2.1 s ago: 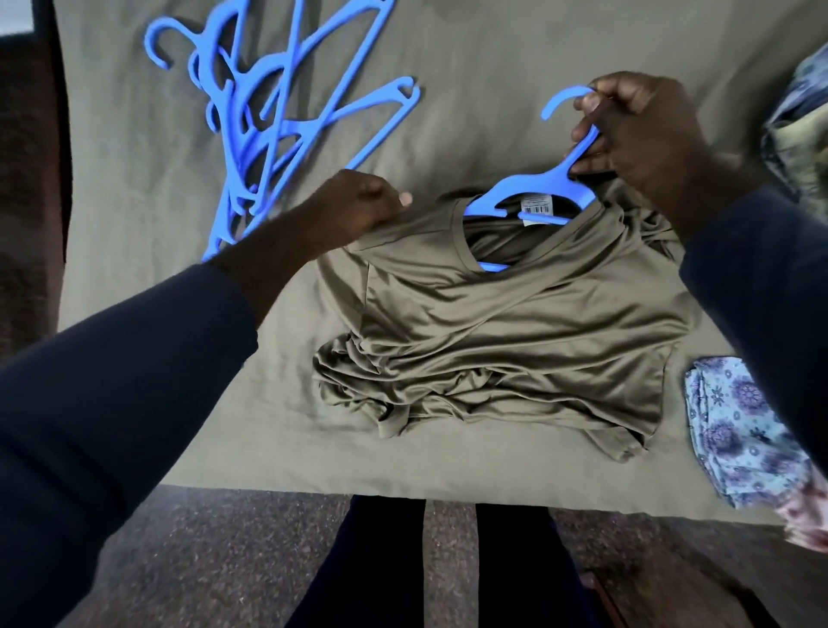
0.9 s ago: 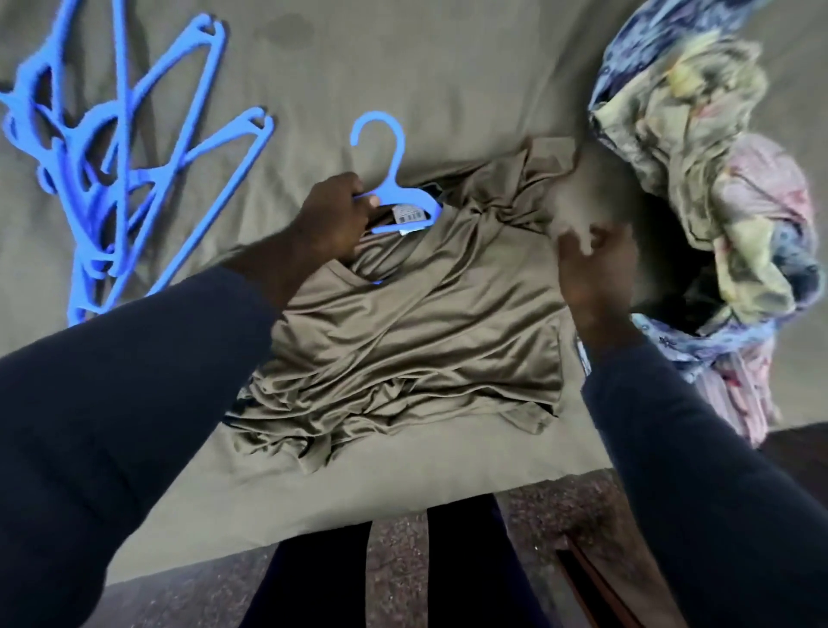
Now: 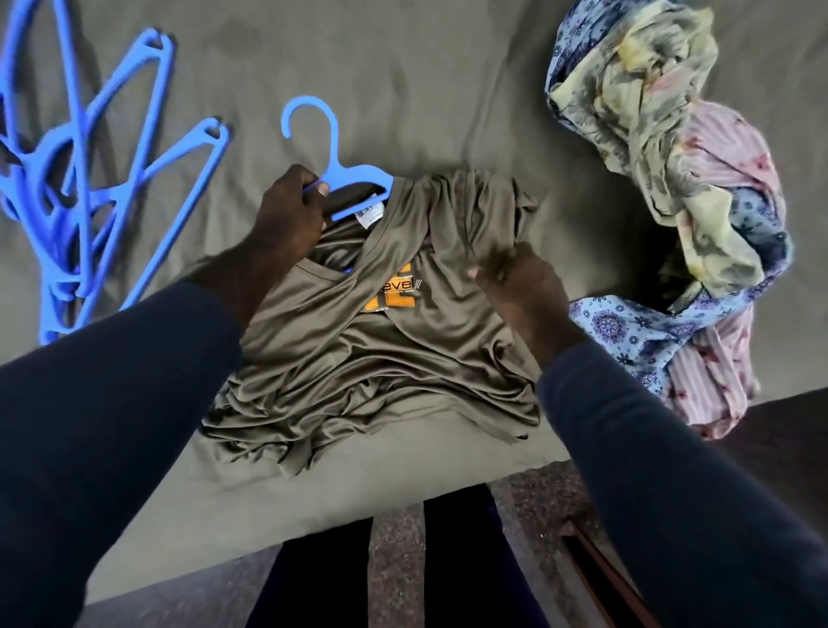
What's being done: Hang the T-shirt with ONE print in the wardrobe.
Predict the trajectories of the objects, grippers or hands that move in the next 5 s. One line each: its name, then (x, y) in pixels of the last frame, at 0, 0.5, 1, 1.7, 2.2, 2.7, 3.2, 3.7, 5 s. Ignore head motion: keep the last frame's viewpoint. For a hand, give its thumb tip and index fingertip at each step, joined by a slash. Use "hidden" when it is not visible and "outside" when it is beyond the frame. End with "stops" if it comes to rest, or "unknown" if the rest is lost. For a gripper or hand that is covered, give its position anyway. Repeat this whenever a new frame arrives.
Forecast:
olive T-shirt with orange ONE print: (388, 324) (379, 343) (377, 348) (377, 346) (367, 354) (332, 360) hidden hidden hidden
blue plastic hanger: (339, 181) (347, 201) (349, 222) (345, 214) (343, 214) (350, 114) hidden hidden hidden
left hand: (321, 184)/(318, 195) (320, 199)/(320, 207) (325, 223)/(322, 228) (325, 216)/(325, 219) (321, 252)/(309, 215) (167, 175)/(189, 204) unknown
right hand: (479, 268)/(503, 262) (531, 347)/(531, 355) (470, 259)/(484, 242) (507, 251)/(518, 235) (377, 217)/(369, 207) (394, 132)/(401, 141) unknown

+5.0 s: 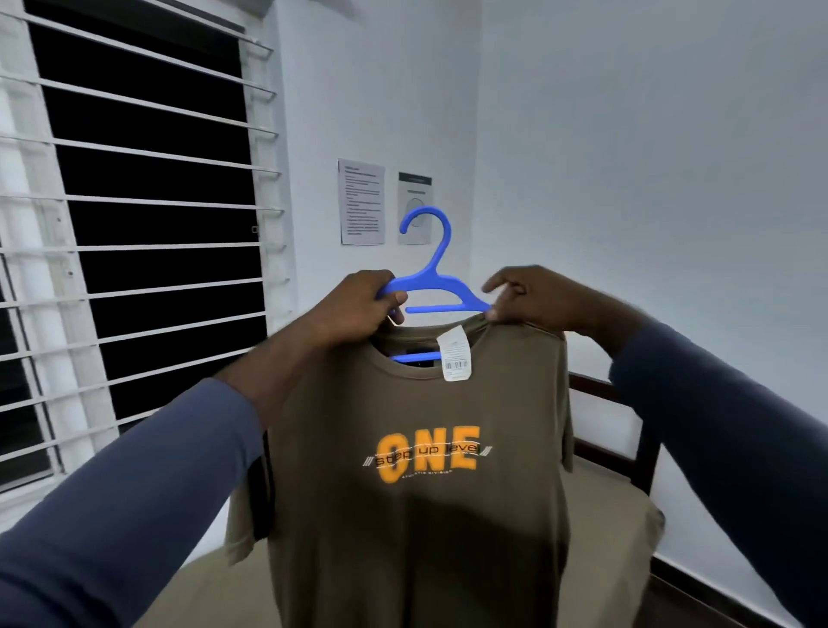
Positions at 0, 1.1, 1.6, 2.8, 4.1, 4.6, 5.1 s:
olive T-shirt with orange ONE print: (420, 492) (388, 507) (424, 553) hidden hidden hidden hidden
blue plastic hanger: (430, 285) (408, 313) (448, 385) hidden hidden hidden hidden
left hand: (401, 292)/(396, 305) (382, 320)/(378, 333) (422, 397)/(416, 403) unknown
right hand: (489, 320)/(486, 300) (483, 341)/(472, 349) (478, 395)/(485, 402) unknown

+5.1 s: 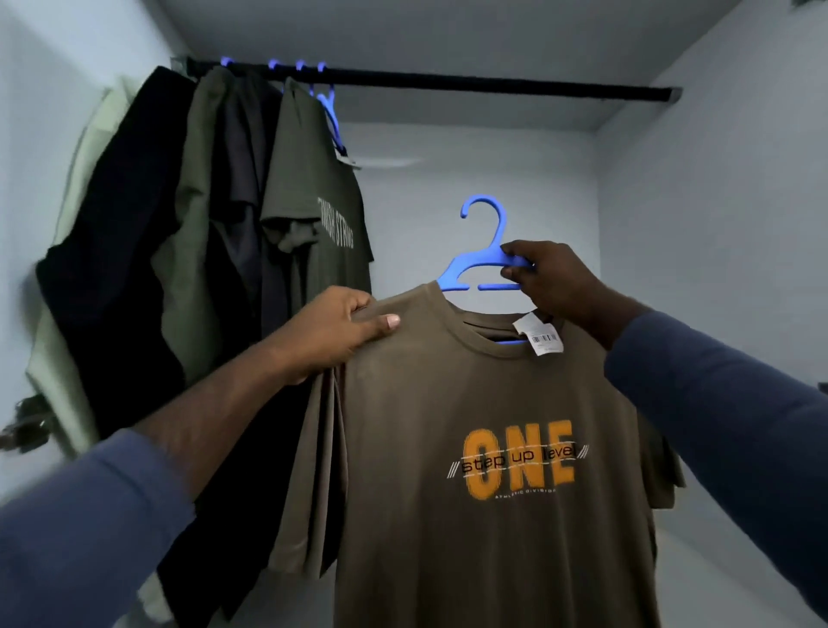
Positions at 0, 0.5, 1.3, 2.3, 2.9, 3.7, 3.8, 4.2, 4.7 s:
olive T-shirt with orange ONE print: (492, 486) (458, 347) (368, 279) (334, 257) (317, 257) (315, 264) (321, 275) (338, 300) (389, 321)
blue plastic hanger: (492, 259) (449, 190) (397, 151) (363, 126) (359, 124) (362, 131) (362, 136) (369, 145) (369, 145)
left hand: (400, 316)/(384, 336) (394, 207)/(376, 225) (355, 141)/(347, 153) (329, 106)/(313, 105) (321, 99)/(300, 98) (329, 99)/(315, 82) (329, 108)/(319, 74) (315, 185)/(304, 123) (376, 370)/(378, 343)
right hand: (507, 268)/(500, 253) (462, 200)/(456, 190) (385, 211)/(387, 206) (350, 180)/(354, 190) (346, 176)/(348, 182) (340, 181)/(344, 185) (341, 191)/(345, 194) (348, 277)/(348, 273) (349, 393)/(349, 387)

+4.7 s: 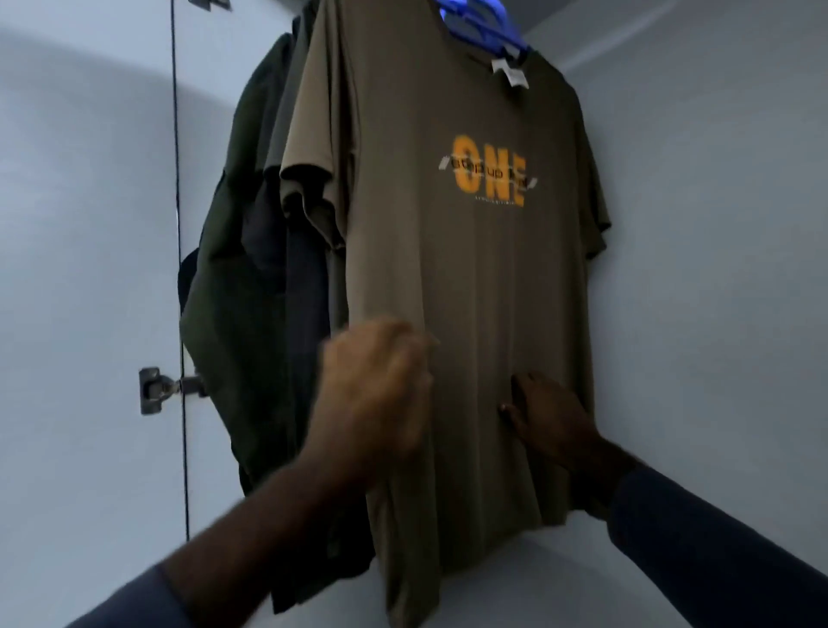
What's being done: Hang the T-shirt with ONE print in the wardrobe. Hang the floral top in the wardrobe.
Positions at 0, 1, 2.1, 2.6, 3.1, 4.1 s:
olive T-shirt with orange ONE print: (466, 298) (467, 317) (368, 568) hidden hidden hidden
left hand: (426, 378)/(425, 335) (387, 569)/(387, 560) outside unknown
right hand: (501, 402)/(512, 392) (605, 508)/(620, 503) outside unknown

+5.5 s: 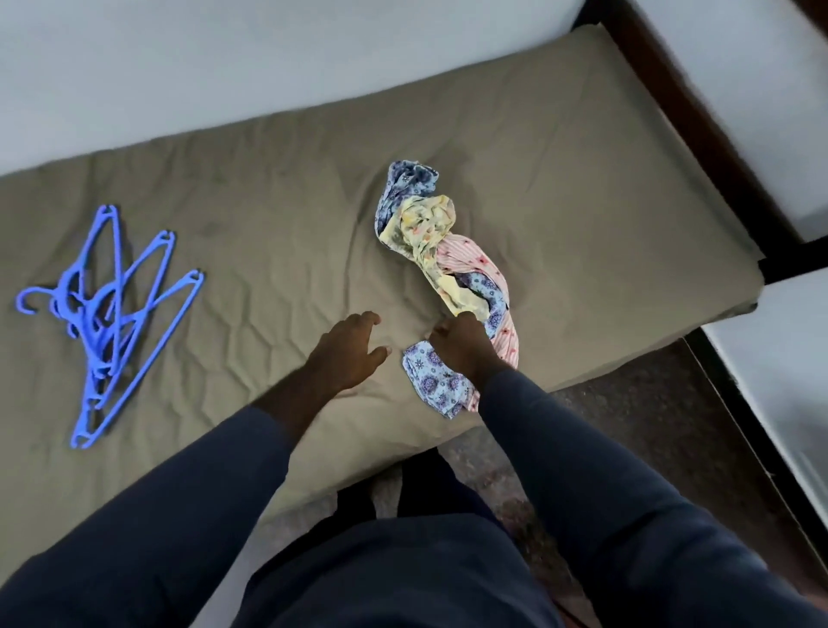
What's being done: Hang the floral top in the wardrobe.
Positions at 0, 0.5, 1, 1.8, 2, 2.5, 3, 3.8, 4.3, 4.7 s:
yellow floral top: (424, 240) (423, 234) (419, 236) (395, 291) (388, 287) (274, 334) (326, 322) (320, 288) (301, 259) (284, 294)
left hand: (388, 349)/(375, 321) (402, 347)/(389, 330) (422, 295)/(422, 274) (323, 314)/(327, 306) (341, 277)/(348, 298) (268, 252)/(278, 275) (246, 315)/(247, 263) (251, 257)/(224, 216) (63, 176)/(68, 187) (173, 216)/(179, 199)
right hand: (430, 335)/(433, 347) (450, 318)/(459, 305) (406, 271)/(402, 267) (391, 248)/(388, 253) (331, 301)/(321, 308) (275, 252)/(262, 270) (247, 261)/(257, 233) (144, 130)/(167, 138) (380, 112)/(360, 100) (177, 147)/(89, 122)

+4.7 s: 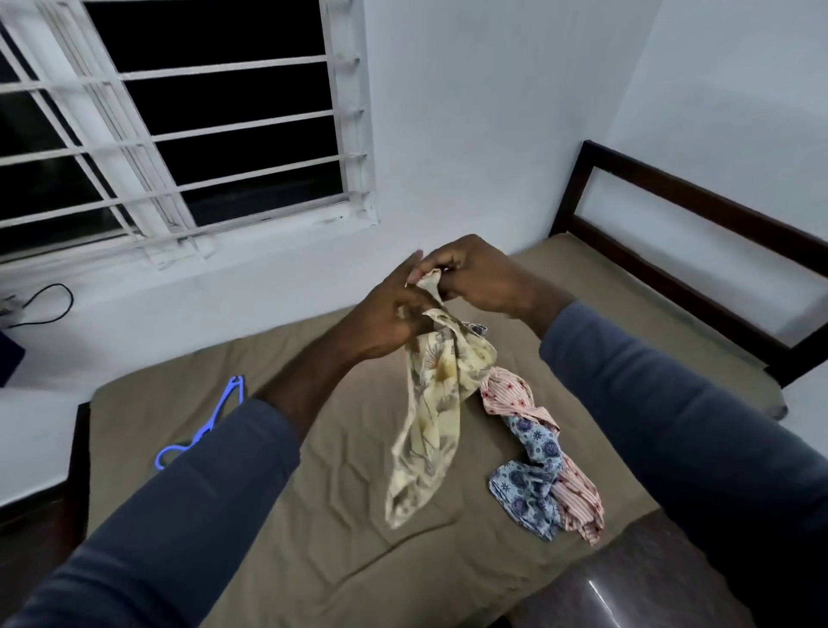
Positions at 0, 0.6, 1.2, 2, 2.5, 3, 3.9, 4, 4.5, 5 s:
yellow floral top: (433, 395) (405, 394) (392, 372) (430, 452) (433, 520) (388, 452) (391, 461) (392, 457) (400, 483) (402, 492)
left hand: (436, 323)/(447, 312) (399, 307)/(419, 292) (316, 332)/(297, 336) (312, 457)/(296, 460) (273, 443)/(257, 445) (293, 387)/(296, 386) (334, 513)/(331, 519) (334, 512)/(331, 525) (337, 573)/(321, 574) (404, 607)/(396, 577)
right hand: (445, 292)/(414, 285) (434, 296)/(428, 296) (494, 284)/(483, 282) (543, 395)/(546, 386) (542, 368)/(570, 378) (438, 349)/(440, 352) (461, 468)/(459, 470) (466, 465)/(472, 460) (490, 506)/(493, 507) (434, 576)/(431, 547)

